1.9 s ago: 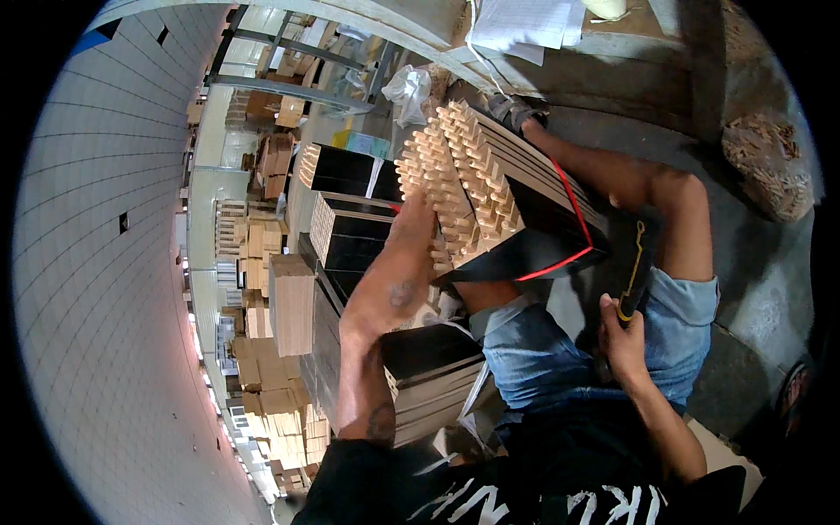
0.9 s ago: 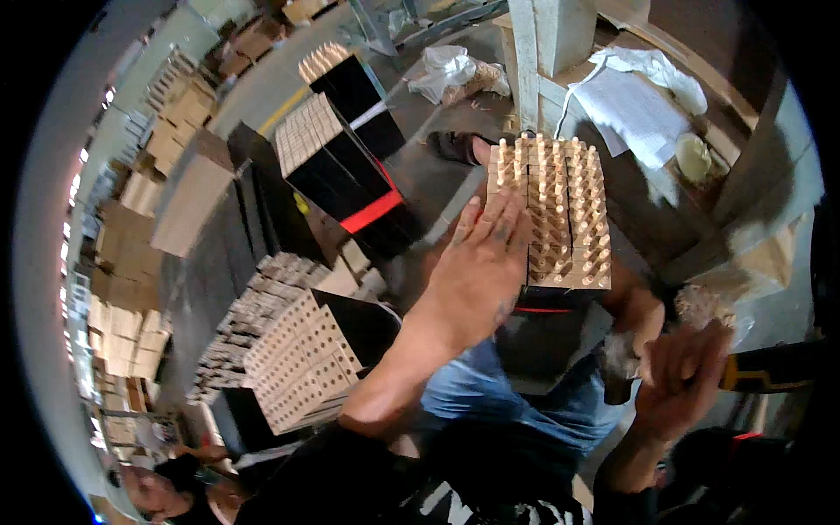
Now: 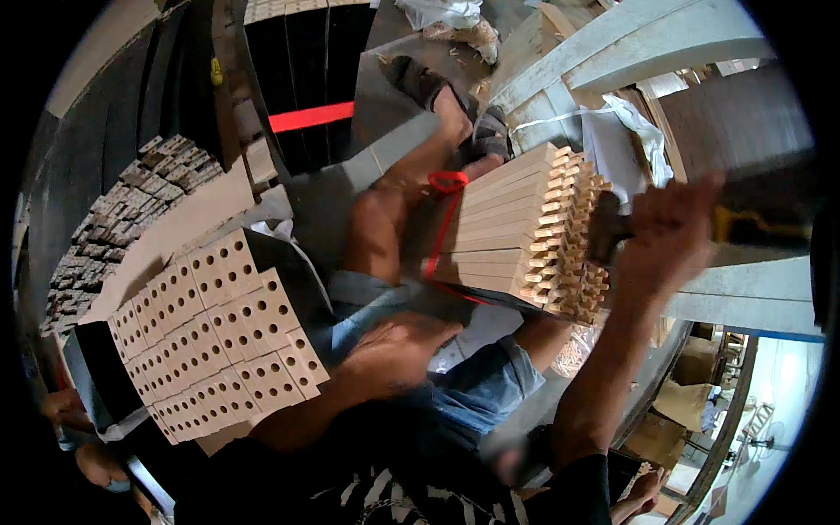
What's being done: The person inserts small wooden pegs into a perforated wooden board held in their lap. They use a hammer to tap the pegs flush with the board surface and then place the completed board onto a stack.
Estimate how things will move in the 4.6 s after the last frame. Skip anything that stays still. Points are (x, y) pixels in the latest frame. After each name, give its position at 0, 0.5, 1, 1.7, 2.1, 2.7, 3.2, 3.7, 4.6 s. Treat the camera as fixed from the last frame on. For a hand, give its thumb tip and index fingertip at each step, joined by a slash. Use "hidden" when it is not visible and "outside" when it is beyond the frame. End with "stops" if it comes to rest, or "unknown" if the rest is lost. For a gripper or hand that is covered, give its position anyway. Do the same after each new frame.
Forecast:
hammer with black and yellow handle: (709, 226) (702, 206) (691, 207) (710, 224) (709, 225) (701, 347) (677, 280) (735, 229) (686, 138)
left hand: (424, 353)/(455, 328) (424, 313)/(443, 296) (430, 303)/(442, 302) (438, 315)/(450, 305) (444, 318)/(447, 312) (448, 323)/(454, 317) (445, 326)/(454, 317) (446, 328)/(458, 317) (448, 323)/(458, 307)
right hand: (716, 174)/(688, 220) (699, 159)/(674, 204) (675, 159)/(651, 197) (711, 171)/(678, 220) (705, 170)/(674, 220) (725, 267)/(680, 320) (691, 223)/(654, 282) (729, 159)/(707, 227) (668, 96)/(657, 134)

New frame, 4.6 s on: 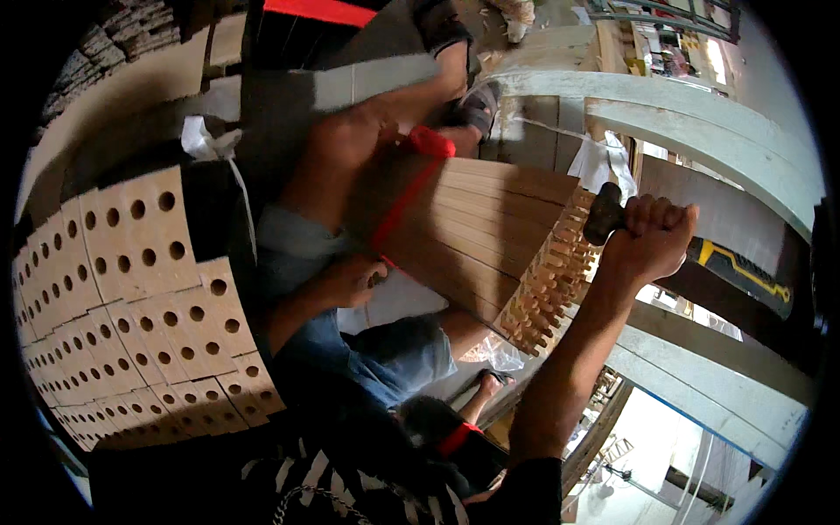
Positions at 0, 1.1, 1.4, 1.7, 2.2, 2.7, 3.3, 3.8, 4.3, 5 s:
hammer with black and yellow handle: (693, 248) (703, 340) (672, 293) (625, 337) (442, 380) (472, 398) (452, 374) (420, 372) (415, 365) (519, 465)
small wooden peg: hidden hidden hidden hidden hidden hidden (419, 369) (408, 371) (400, 362) (495, 440)
left hand: (370, 287)/(385, 273) (351, 270)/(367, 258) (348, 265)/(362, 255) (367, 269)/(379, 259) (445, 409)/(483, 380) (480, 420)/(519, 391) (575, 266)/(595, 216) (562, 332)/(579, 274) (477, 387)/(503, 344) (456, 441)/(470, 420)
right hand: (700, 207)/(673, 228) (716, 288)/(683, 300) (668, 258)/(640, 268) (624, 299)/(593, 313) (399, 376)/(401, 353) (440, 386)/(431, 382) (438, 369)/(423, 369) (409, 374)/(408, 370) (408, 362)/(398, 362) (503, 444)/(500, 441)

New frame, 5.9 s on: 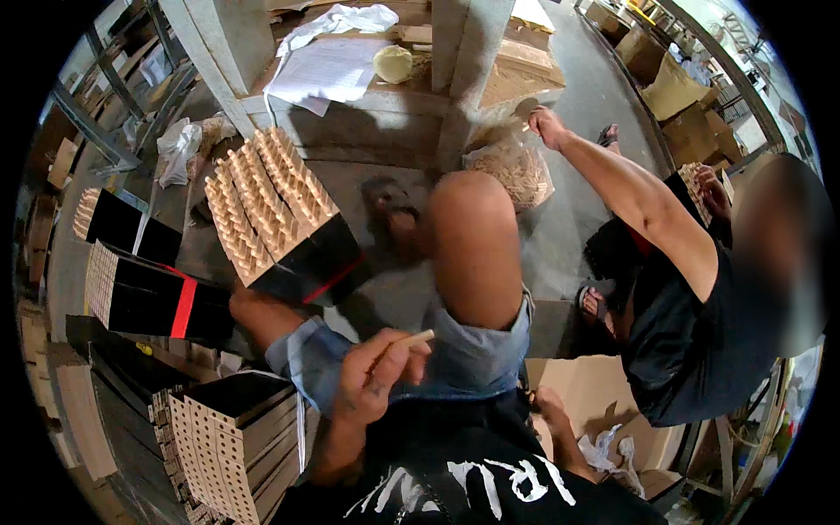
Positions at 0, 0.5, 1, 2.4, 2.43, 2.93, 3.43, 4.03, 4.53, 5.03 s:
small wooden peg: (419, 339) (436, 307) (525, 140) hidden hidden hidden hidden hidden hidden hidden
left hand: (391, 348)/(417, 348) (419, 313)/(445, 328) (367, 321)/(376, 327) (233, 256)/(217, 231) (234, 256)/(217, 231) (232, 257)/(216, 232) (192, 294)/(193, 216) (204, 304)/(205, 243) (244, 246)/(243, 232) (255, 237)/(248, 228)
right hand: (526, 392)/(531, 391) (458, 305)/(455, 288) (522, 137)/(523, 138) (356, 198)/(317, 191) (356, 200)/(317, 191) (361, 178)/(317, 190) (326, 271)/(286, 261) (339, 227)/(342, 201) (364, 199)/(305, 190) (306, 203)/(283, 181)

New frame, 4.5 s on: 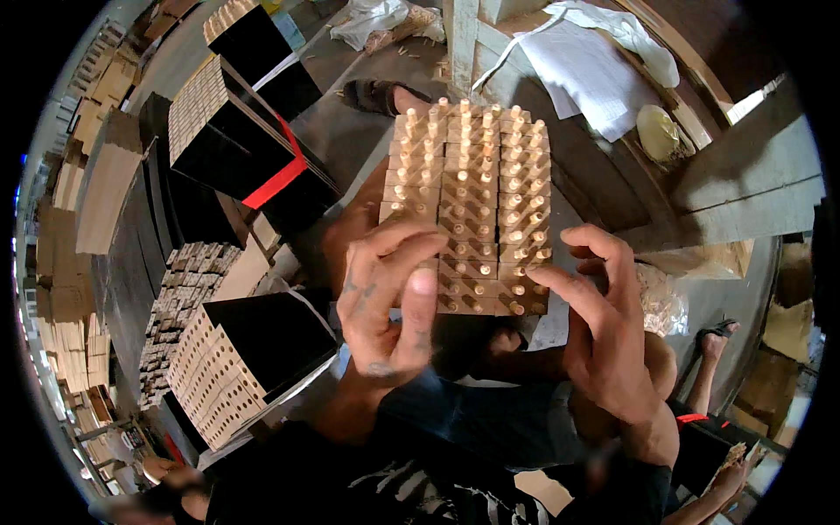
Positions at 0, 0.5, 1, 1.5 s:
left hand: (426, 272)/(433, 244) (447, 274)/(442, 242) (446, 279)/(445, 248) (493, 295)/(501, 269)
right hand: (576, 316)/(543, 267) (529, 278)/(526, 228) (532, 298)/(517, 248) (631, 299)/(659, 296)

